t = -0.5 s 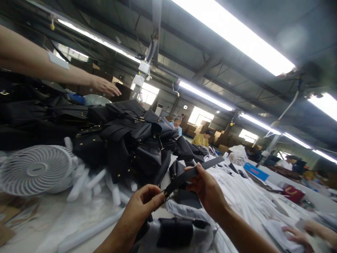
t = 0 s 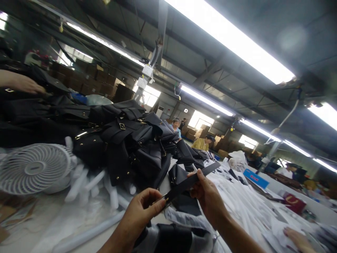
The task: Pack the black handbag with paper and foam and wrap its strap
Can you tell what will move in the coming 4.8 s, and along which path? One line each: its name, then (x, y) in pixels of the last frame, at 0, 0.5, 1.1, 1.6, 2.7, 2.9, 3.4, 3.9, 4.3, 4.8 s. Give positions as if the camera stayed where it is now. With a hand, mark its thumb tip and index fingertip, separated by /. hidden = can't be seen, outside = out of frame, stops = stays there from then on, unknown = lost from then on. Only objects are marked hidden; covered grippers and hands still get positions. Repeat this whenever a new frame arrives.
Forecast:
long black strap with protective sleeve: (187, 183) (190, 186) (187, 187) (187, 184) (184, 220) (185, 227) (185, 225) (200, 241) outside outside
right hand: (197, 171)/(188, 177) (178, 184)/(167, 189) (191, 178)/(171, 188) (200, 171)/(186, 179) (205, 238)/(202, 221) (199, 238)/(195, 219) outside/(212, 226) outside/(208, 249) outside outside

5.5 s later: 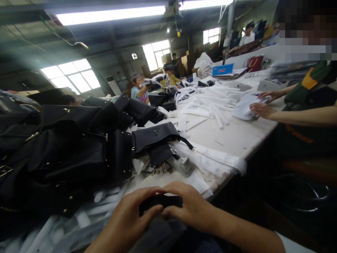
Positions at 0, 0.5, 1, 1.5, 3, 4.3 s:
long black strap with protective sleeve: (160, 201) (138, 199) (52, 168) outside (125, 217) (156, 204)
left hand: (160, 206)/(164, 192) (114, 197)/(118, 186) (22, 184)/(45, 168) outside (105, 239)/(113, 230) (154, 211)/(159, 202)
right hand: (162, 218)/(158, 195) (162, 209)/(158, 199) (117, 249)/(109, 219) outside (142, 213)/(141, 212) (160, 212)/(158, 199)

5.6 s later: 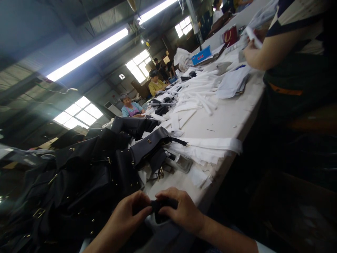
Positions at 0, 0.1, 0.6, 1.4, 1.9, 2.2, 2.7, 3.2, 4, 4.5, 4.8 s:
long black strap with protective sleeve: (157, 205) (158, 205) (158, 209) (168, 203) (172, 202) (171, 202) (159, 207) (160, 204) (156, 210) stops
left hand: (152, 207)/(150, 208) (153, 207)/(151, 209) (159, 216)/(162, 208) (158, 214)/(158, 206) (159, 214)/(159, 206) (159, 213)/(160, 206) (159, 215)/(159, 206) (157, 210)/(156, 204) (156, 214)/(154, 210) stops
right hand: (160, 213)/(155, 198) (161, 213)/(155, 198) (162, 213)/(156, 200) (189, 195)/(184, 189) (194, 193)/(189, 192) (190, 193)/(183, 192) (164, 203)/(163, 205) (164, 203)/(162, 202) (160, 213)/(159, 209) (161, 213)/(159, 211) (162, 215)/(159, 211)

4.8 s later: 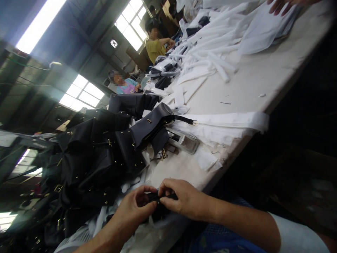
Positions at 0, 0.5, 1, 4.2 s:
long black strap with protective sleeve: (156, 197) (157, 201) (156, 202) (40, 217)
left hand: (159, 203)/(157, 193) (158, 207)/(158, 198) (158, 207)/(158, 196) outside/(51, 234)
right hand: (164, 203)/(160, 198) (163, 206)/(161, 200) (162, 206)/(160, 199) (9, 218)/(20, 193)

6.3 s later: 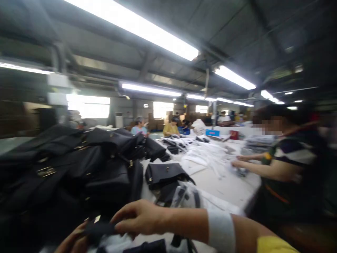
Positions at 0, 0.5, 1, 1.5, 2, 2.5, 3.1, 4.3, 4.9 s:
long black strap with protective sleeve: (103, 229) (114, 207) (124, 187) (154, 192) (147, 193) (149, 191) (144, 193) (143, 185) (138, 190)

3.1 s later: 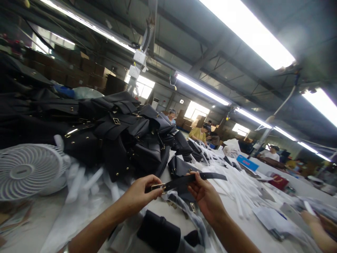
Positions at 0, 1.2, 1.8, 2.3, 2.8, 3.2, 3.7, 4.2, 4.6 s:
long black strap with protective sleeve: (184, 180) (189, 173) (183, 175) (169, 152) (130, 180) (159, 197) (151, 186) (99, 182) (126, 147)
left hand: (165, 190)/(164, 189) (164, 187)/(163, 186) (163, 186)/(161, 183) (158, 182)/(160, 174) (143, 183)/(142, 175) (139, 183)/(137, 174) (143, 179)/(141, 171) (150, 186)/(150, 182) (150, 187)/(151, 176)
right hand: (195, 173)/(192, 173) (168, 183)/(164, 178) (167, 179)/(165, 178) (149, 183)/(150, 182) (158, 199)/(153, 179) (183, 217)/(181, 226) (182, 198)/(173, 183) (103, 187)/(93, 172) (107, 134)/(99, 138)

